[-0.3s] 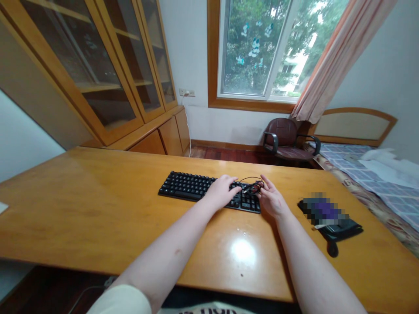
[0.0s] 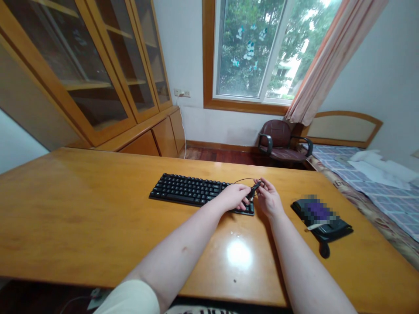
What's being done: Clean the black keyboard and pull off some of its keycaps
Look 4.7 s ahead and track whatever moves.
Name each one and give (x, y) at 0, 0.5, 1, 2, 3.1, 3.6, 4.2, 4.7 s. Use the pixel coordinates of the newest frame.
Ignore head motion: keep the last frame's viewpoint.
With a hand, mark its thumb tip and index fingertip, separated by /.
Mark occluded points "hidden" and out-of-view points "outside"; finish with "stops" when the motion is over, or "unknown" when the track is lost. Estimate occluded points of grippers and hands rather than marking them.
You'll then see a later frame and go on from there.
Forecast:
coiled black keyboard cable: (253, 190) (248, 182) (252, 182) (241, 173) (242, 170) stops
left hand: (251, 189)/(253, 193) (246, 182)/(244, 188) (249, 182)/(248, 184) (239, 175)/(240, 172) (242, 173)/(243, 171) (243, 176)/(244, 176) (240, 176)/(242, 174) (239, 172)/(243, 171)
right hand: (260, 187)/(262, 179) (256, 187)/(256, 180) (257, 186)/(260, 179) (247, 173)/(250, 167) (249, 170)/(253, 166) (247, 171)/(250, 167) stops

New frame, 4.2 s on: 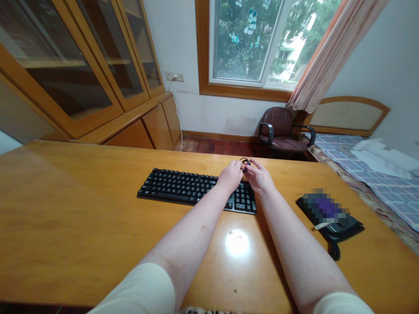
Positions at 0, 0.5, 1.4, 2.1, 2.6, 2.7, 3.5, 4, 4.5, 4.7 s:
left hand: (241, 170)/(243, 169) (239, 166)/(243, 165) (242, 170)/(248, 167) (236, 168)/(235, 169) (242, 172)/(235, 175) (243, 173)/(236, 175) (240, 175)/(240, 172) stops
right hand: (247, 166)/(252, 160) (246, 166)/(251, 160) (247, 168)/(252, 164) (245, 172)/(249, 166) (246, 171)/(247, 163) (245, 171)/(247, 162) (246, 171)/(247, 168) (248, 170)/(245, 169) (247, 170)/(246, 175) (246, 169)/(244, 171)

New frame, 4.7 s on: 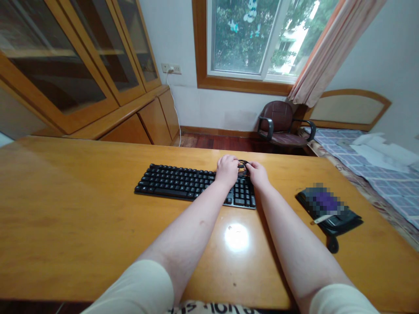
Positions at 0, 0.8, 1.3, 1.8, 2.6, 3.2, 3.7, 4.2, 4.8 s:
left hand: (239, 168)/(241, 166) (235, 167)/(236, 165) (232, 159)/(230, 157) (236, 165)/(238, 156) (235, 165)/(238, 154) (232, 167)/(237, 150) (238, 168)/(229, 152) (235, 167)/(235, 160) (237, 164)/(238, 159)

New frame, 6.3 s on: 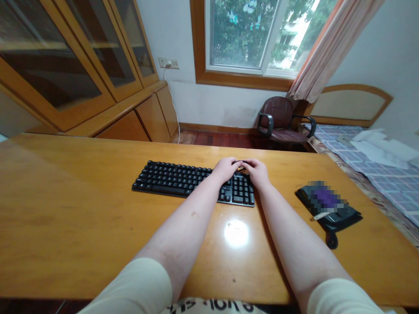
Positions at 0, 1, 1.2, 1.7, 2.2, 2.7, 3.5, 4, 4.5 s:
black keyboard: (193, 181) (193, 181) (193, 181) (193, 181) (193, 181) (193, 181) (198, 183) (198, 182) (218, 179)
coiled black keyboard cable: (241, 167) (241, 163) (242, 164) (243, 164) (241, 166) (239, 167) (249, 160) stops
left hand: (242, 163)/(241, 166) (240, 162)/(242, 155) (237, 163)/(241, 157) (237, 166)/(240, 156) (237, 164)/(238, 161) (237, 166)/(235, 168) (159, 168)/(146, 162) (151, 175)/(142, 172) (161, 179)/(160, 174)
right hand: (242, 163)/(241, 162) (242, 164)/(243, 166) (242, 164)/(244, 167) (243, 162)/(246, 160) (244, 165)/(244, 163) (248, 160)/(246, 163) (261, 172)/(259, 172) (258, 176)/(256, 177) (263, 174)/(267, 169)

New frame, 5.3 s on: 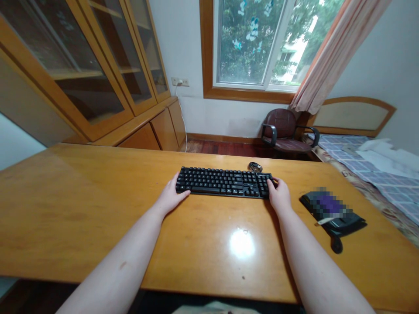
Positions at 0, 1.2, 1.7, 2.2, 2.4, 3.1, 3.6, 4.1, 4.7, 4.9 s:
thin white-handled brush: hidden hidden hidden (317, 201) (313, 205) (287, 199) stops
purple cloth: (326, 202) (326, 202) (326, 202) (326, 202) (326, 202) (326, 202) (312, 193) (335, 200) (323, 197) (322, 197)

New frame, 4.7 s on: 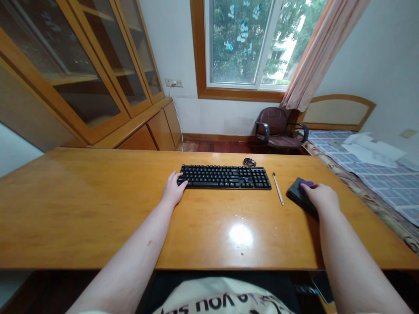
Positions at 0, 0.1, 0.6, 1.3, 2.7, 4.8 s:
thin white-handled brush: (278, 188) (278, 188) (278, 188) (278, 188) (278, 188) (276, 178)
purple cloth: (308, 185) (307, 185) (285, 180) (282, 179) (285, 176) (285, 176)
black zip pouch: (302, 198) (302, 198) (302, 198) (302, 198) (309, 196) (314, 201)
right hand: (303, 185)/(311, 190) (302, 186)/(311, 189) (289, 176)/(290, 177) (281, 177)/(287, 177) (313, 201)/(316, 198) (276, 185)/(277, 183)

